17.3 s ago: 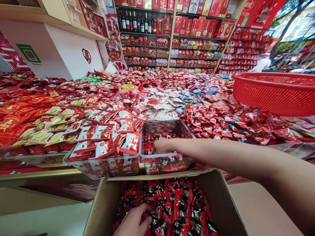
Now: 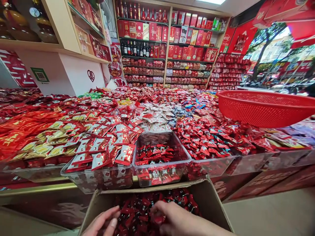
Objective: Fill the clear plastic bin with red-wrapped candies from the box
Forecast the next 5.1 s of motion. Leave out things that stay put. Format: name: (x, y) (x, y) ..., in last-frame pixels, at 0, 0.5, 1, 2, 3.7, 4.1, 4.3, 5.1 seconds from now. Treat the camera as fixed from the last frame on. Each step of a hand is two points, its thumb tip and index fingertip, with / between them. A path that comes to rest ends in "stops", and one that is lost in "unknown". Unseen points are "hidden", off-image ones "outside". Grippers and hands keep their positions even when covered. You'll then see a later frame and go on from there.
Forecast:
red and black wrapped candy: (157, 218) (163, 203) (158, 204) (167, 162) hidden hidden hidden hidden
right hand: (163, 233)/(153, 216) (162, 215)/(162, 197) (166, 208)/(163, 198) (171, 163)/(169, 155) (156, 176)/(155, 171) (158, 180)/(155, 174) (159, 181)/(155, 176) (155, 175)/(156, 178)

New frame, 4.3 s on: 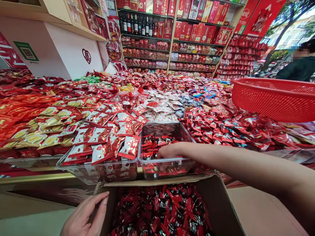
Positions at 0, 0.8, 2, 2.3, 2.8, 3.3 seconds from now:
red and black wrapped candy: hidden hidden hidden hidden (151, 187) (155, 148)
left hand: (106, 205)/(106, 195) (105, 205)/(106, 195) (107, 205)/(108, 195) (109, 208)/(110, 196) (150, 184)/(156, 168) (152, 155)/(153, 141)
right hand: (165, 176)/(160, 169) (162, 170)/(162, 172) (164, 164)/(158, 161) (166, 148)/(162, 143) (177, 196)/(162, 194) (164, 154)/(163, 151)

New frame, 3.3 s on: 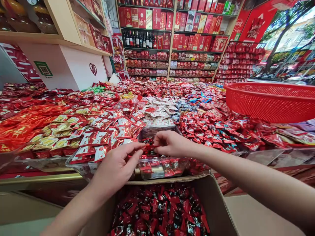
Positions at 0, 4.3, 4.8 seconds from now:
left hand: (144, 153)/(146, 141) (158, 169)/(154, 170) (159, 169)/(154, 170)
right hand: (156, 153)/(156, 150) (163, 137)/(156, 137) (169, 212)/(164, 211)

